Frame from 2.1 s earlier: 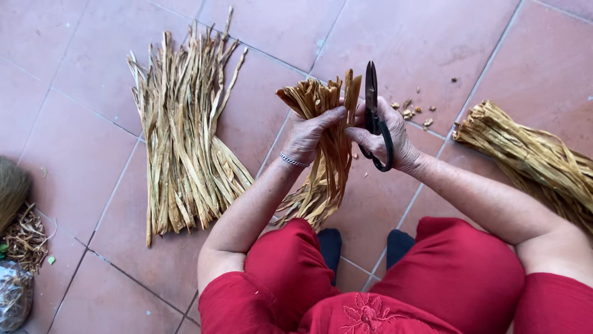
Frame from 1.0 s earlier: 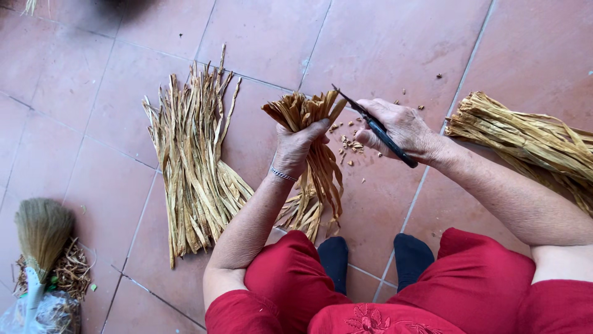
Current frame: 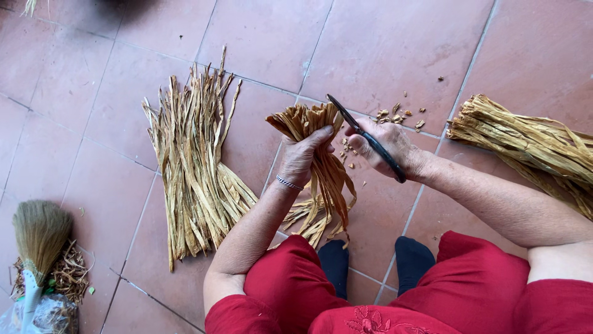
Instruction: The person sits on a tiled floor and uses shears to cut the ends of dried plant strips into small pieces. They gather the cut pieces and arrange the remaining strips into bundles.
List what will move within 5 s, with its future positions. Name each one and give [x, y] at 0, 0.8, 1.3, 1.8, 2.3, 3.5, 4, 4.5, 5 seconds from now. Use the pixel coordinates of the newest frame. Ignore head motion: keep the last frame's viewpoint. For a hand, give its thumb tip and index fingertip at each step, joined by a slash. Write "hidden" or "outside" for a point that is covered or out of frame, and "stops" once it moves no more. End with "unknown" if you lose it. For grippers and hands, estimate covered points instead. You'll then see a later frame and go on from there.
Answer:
black metal shears: [368, 138] [368, 141] [397, 130] [403, 149] [408, 148] stops
small bunch of dried plant strips: [320, 162] [315, 157] [302, 144] [277, 114] [293, 132] outside [564, 178] hidden hidden
large bundle of dried plant strips: [530, 148] [530, 148] [530, 148] [530, 148] [530, 148] [530, 148] [530, 148] [568, 173] outside
left hand: [326, 128]/[325, 123] [319, 124]/[314, 119] [310, 124]/[303, 107] [284, 85]/[259, 65] [305, 121]/[283, 89] [354, 128]/[353, 100] [348, 154]/[344, 133] [357, 175]/[358, 158] [442, 176]/[442, 171]
right hand: [353, 137]/[351, 126] [352, 147]/[350, 130] [385, 133]/[394, 125] [407, 161]/[399, 141] [316, 184]/[309, 136] [542, 144]/[551, 117] [486, 162]/[515, 121] [483, 155]/[496, 141] [505, 161]/[514, 162]

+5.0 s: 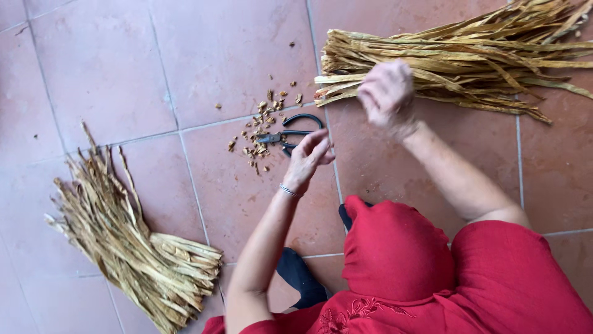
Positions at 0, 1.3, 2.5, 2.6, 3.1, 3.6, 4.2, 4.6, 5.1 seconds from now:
large bundle of dried plant strips: [440, 63] [424, 74] [408, 131] [412, 125] [425, 94] [422, 133] [434, 134] [427, 114] [430, 119]
single dried tying strip: hidden [321, 192] [356, 171] [348, 172] hidden hidden [376, 121] [353, 112] [355, 113]
left hand: [326, 142]/[327, 133] [296, 159]/[298, 157] [355, 117]/[360, 111] [354, 125]/[360, 120] [333, 135]/[328, 138] [342, 126]/[339, 123] [349, 128]/[352, 125] [355, 135]/[358, 134] [347, 134]/[356, 127]
right hand: [359, 95]/[364, 93] [367, 88]/[364, 56] [363, 142]/[352, 117] [365, 131]/[363, 108] [362, 96]/[356, 79] [354, 154]/[347, 129] [379, 139]/[390, 117] [359, 126]/[360, 91] [370, 92]/[367, 90]

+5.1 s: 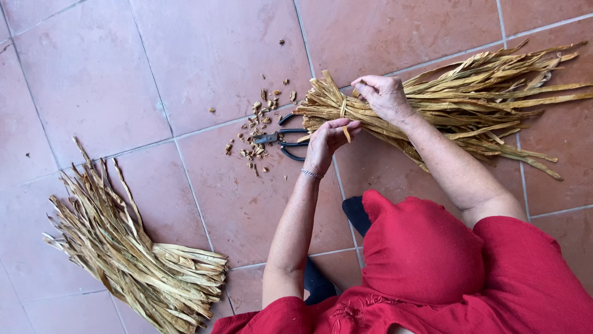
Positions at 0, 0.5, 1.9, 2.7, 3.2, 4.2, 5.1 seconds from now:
large bundle of dried plant strips: [422, 107] [422, 107] [422, 107] [422, 107] [422, 107] [403, 122] [416, 118]
left hand: [337, 129]/[345, 122] [344, 146]/[348, 146] [342, 120]/[331, 106] [344, 116]/[336, 115] [347, 114]/[340, 119] [340, 121]/[339, 113] [318, 108]/[316, 102]
right hand: [357, 86]/[354, 84] [371, 58]/[367, 64] [342, 107]/[341, 98] [344, 105]/[347, 104] [350, 97]/[348, 95] [362, 145]/[359, 108] [388, 139]/[384, 99]

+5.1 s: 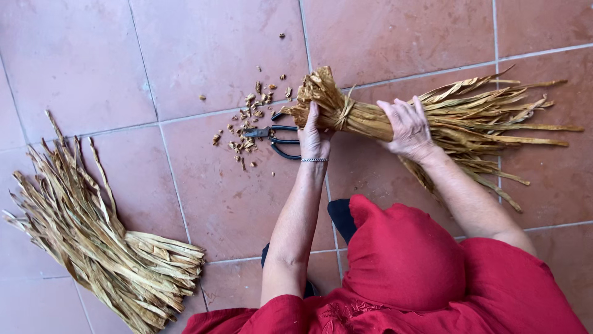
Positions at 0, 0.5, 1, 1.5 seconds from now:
large bundle of dried plant strips: [408, 121] [444, 55] [346, 35] hidden
single dried tying strip: [345, 112] [379, 30] hidden hidden
left hand: [313, 105]/[312, 99] [309, 133]/[307, 121] [230, 197]/[225, 189] [89, 285]/[85, 286]
right hand: [379, 140]/[379, 100] [417, 77]/[433, 24] [345, 92]/[346, 63] [239, 183]/[225, 166]

